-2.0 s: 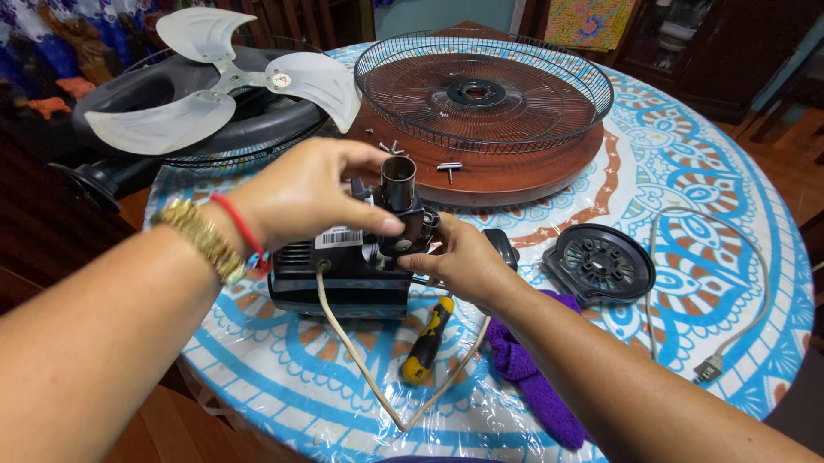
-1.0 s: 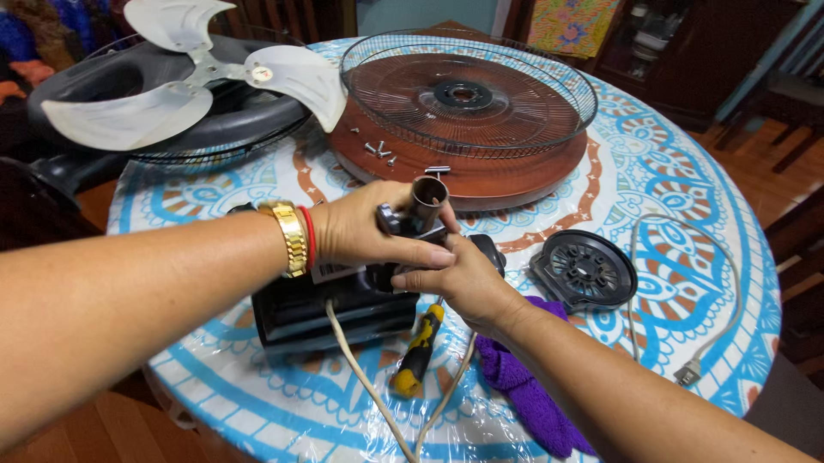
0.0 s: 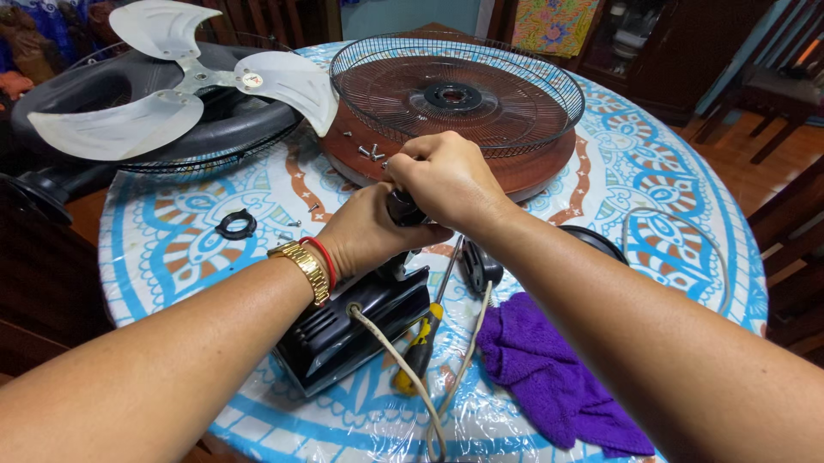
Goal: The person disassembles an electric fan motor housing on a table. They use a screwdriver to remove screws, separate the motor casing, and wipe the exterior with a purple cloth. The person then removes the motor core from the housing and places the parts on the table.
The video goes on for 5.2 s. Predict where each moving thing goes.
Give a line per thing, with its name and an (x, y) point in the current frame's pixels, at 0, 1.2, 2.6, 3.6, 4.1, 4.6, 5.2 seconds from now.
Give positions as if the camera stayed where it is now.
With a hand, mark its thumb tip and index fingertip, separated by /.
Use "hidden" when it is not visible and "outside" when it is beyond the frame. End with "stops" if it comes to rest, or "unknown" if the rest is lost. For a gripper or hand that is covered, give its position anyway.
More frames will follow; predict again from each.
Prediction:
black fan motor with neck bracket and cord: (353, 322) (343, 309) (326, 316) (332, 316) (334, 313) (337, 314) (328, 331)
yellow and black screwdriver: (429, 328) (429, 328) (554, 311) (526, 371) (534, 357) (534, 365) (533, 371)
left hand: (447, 237)/(426, 227) (406, 170)/(417, 214) (378, 160)/(395, 213) (380, 161)/(396, 212) (386, 165)/(399, 213) (401, 189)/(409, 214) (391, 202)/(399, 214)
right hand: (400, 166)/(401, 172) (474, 156)/(473, 170) (584, 347)/(594, 316) (559, 446)/(561, 377) (598, 400)/(550, 397) (550, 419)/(568, 376) (557, 422)/(560, 393)

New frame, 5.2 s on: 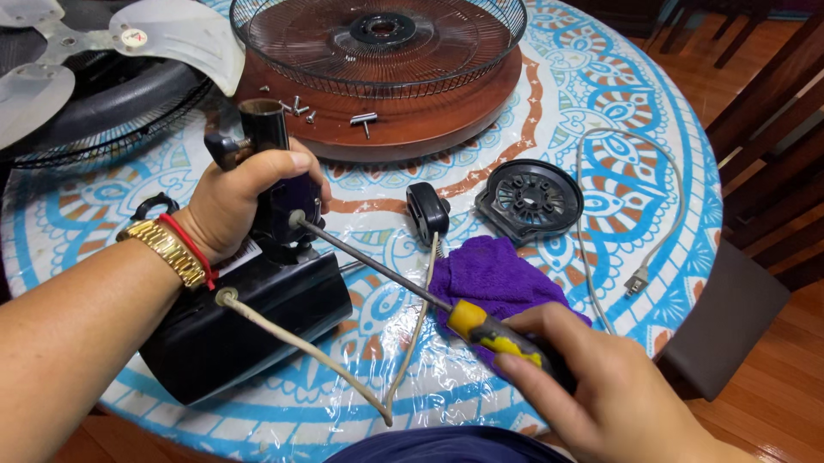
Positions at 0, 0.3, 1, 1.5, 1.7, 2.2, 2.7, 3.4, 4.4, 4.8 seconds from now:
black fan motor with neck bracket and cord: (251, 315) (248, 318) (246, 322) (243, 339) (239, 341) (270, 350) (271, 355) (331, 361) (361, 355) (372, 353)
yellow and black screwdriver: (474, 324) (473, 326) (481, 327) (476, 338) (476, 346) (501, 353) (556, 325) (422, 211) (456, 224) (472, 225)
left hand: (298, 158)/(317, 170) (298, 160)/(323, 163) (301, 176)/(325, 165) (288, 172)/(308, 183) (288, 173)/(305, 180) (333, 184)/(338, 192) (325, 179)/(336, 182) (423, 247)/(360, 121) (383, 260)/(360, 249) (401, 263)/(382, 251)
right hand: (505, 371)/(509, 339) (541, 334)/(517, 366) (506, 367)/(512, 334) (507, 334)/(520, 401) (510, 346)/(504, 369) (513, 384)/(503, 334) (549, 347)/(549, 305) (393, 246)/(397, 233) (432, 233)/(423, 241) (449, 233)/(443, 235)

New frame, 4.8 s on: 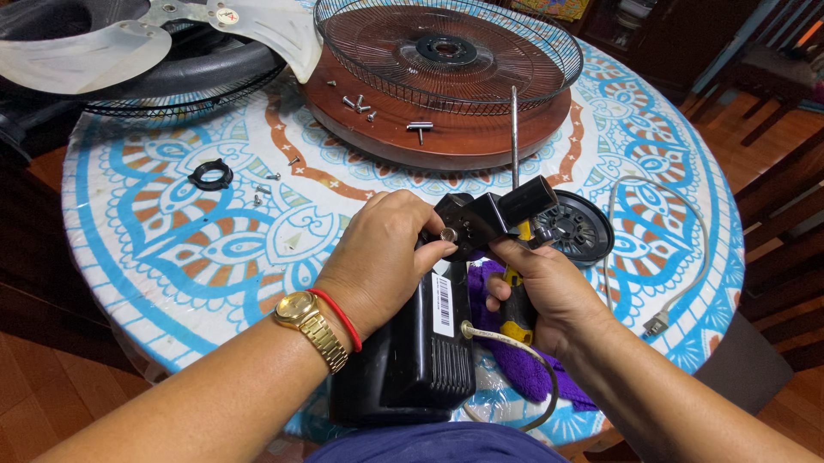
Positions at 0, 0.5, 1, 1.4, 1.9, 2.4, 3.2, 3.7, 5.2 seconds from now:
black fan motor with neck bracket and cord: (406, 332) (406, 334) (396, 338) (387, 337) (328, 313) (361, 321) (375, 337) (376, 338) (376, 328)
yellow and black screwdriver: (521, 231) (522, 233) (504, 228) (485, 220) (480, 256) (459, 366) stops
small metal nut: (448, 234) (446, 233) (428, 234) hidden hidden hidden hidden hidden (423, 227)
left hand: (451, 253)/(435, 240) (454, 250)/(431, 237) (432, 252)/(411, 245) (413, 220)/(398, 230) (324, 196)/(340, 204) (401, 201)/(393, 224) (420, 235)/(409, 217) (428, 238)/(411, 217) (423, 213)/(402, 215)
right hand: (493, 237)/(485, 239) (491, 235)/(476, 243) (477, 236)/(470, 234) (453, 223)/(452, 230) (473, 274)/(472, 272) (448, 279)/(453, 245) (430, 237)/(443, 251) (442, 238)/(455, 275) (441, 232)/(445, 256)

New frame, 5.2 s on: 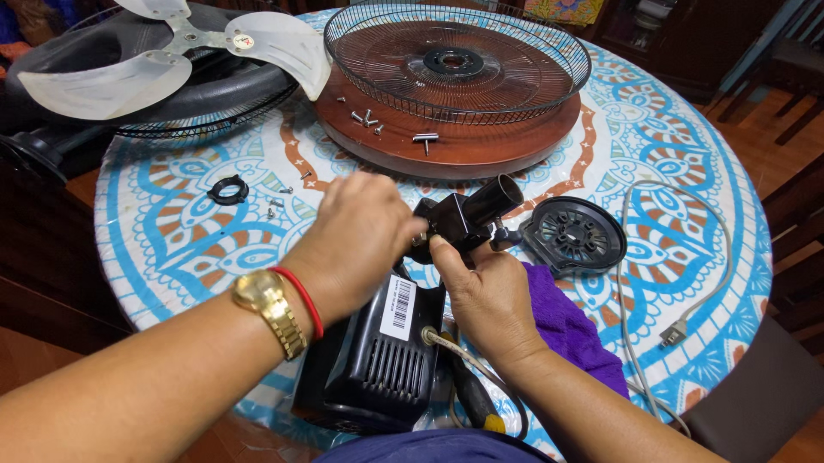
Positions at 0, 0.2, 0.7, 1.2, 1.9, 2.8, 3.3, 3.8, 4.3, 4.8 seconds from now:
left hand: (417, 224)/(398, 226) (417, 257)/(411, 224) (410, 225)/(404, 190) (408, 249)/(408, 211) (411, 251)/(407, 231) (386, 218)/(394, 205) (414, 238)/(420, 222) (413, 238)/(419, 224) (412, 245)/(408, 231) (422, 251)/(411, 217)

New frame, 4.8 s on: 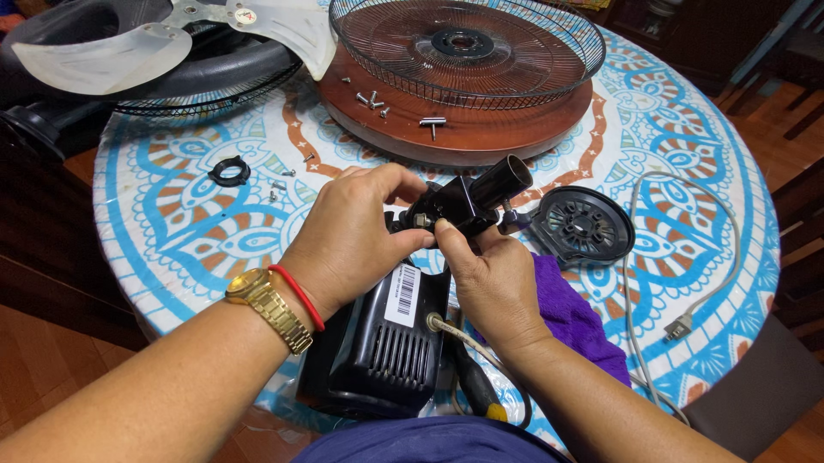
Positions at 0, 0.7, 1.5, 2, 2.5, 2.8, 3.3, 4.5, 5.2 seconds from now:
black fan motor with neck bracket and cord: (376, 324) (375, 319) (377, 318) (375, 321) (374, 319) (375, 322) (376, 322) (374, 321) (390, 311)
left hand: (428, 237)/(418, 203) (419, 225)/(419, 208) (423, 221)/(411, 212) (418, 224)/(412, 211) (420, 218)/(407, 212) (425, 206)/(405, 209) (410, 222)/(406, 210) (407, 193)/(393, 208) (341, 237)/(365, 264)
right hand: (441, 225)/(447, 248) (442, 222)/(446, 240) (439, 223)/(445, 239) (436, 224)/(441, 234) (434, 225)/(440, 238) (433, 225)/(438, 236) (433, 224)/(437, 233) (432, 222)/(443, 244) (460, 208)/(462, 242)

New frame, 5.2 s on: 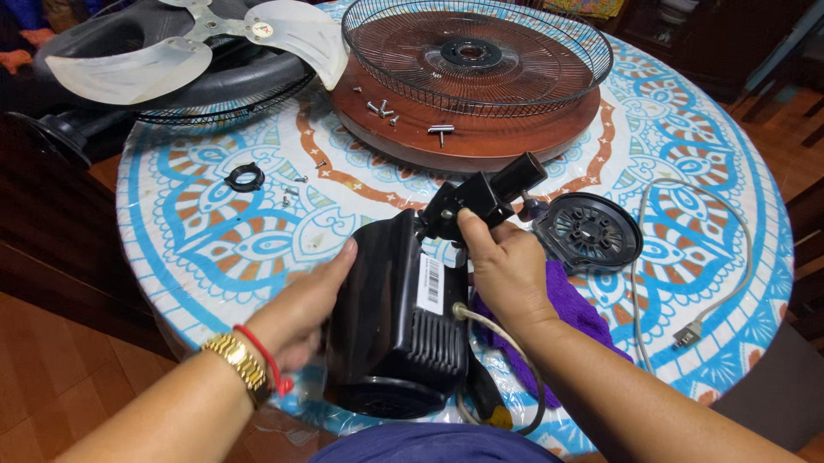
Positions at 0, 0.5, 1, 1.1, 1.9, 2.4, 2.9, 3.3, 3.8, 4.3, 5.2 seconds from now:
black fan motor with neck bracket and cord: (397, 315) (377, 202) (405, 141) (419, 146) (372, 306) (347, 341) (344, 346) (342, 341) (358, 308) (369, 324) (365, 326)
small metal nut: hidden hidden (386, 285) (386, 285) hidden hidden hidden hidden hidden (293, 265) (272, 265)
left hand: (349, 242)/(373, 269) (314, 164)/(355, 206) (341, 89)/(370, 147) (350, 95)/(374, 148) (282, 253)/(295, 226) (282, 220)/(312, 210) (273, 250)/(293, 243) (276, 246)/(290, 242) (281, 223)/(283, 238) (288, 228)/(279, 257) (281, 231)/(281, 260)
right hand: (466, 214)/(468, 247) (485, 245)/(460, 260) (465, 210)/(438, 234) (466, 199)/(442, 220) (385, 178)/(378, 196) (312, 238)/(303, 230) (310, 252)/(317, 237) (392, 282)/(386, 279) (390, 200)/(390, 195) (310, 264)/(314, 226) (286, 268)/(290, 241)

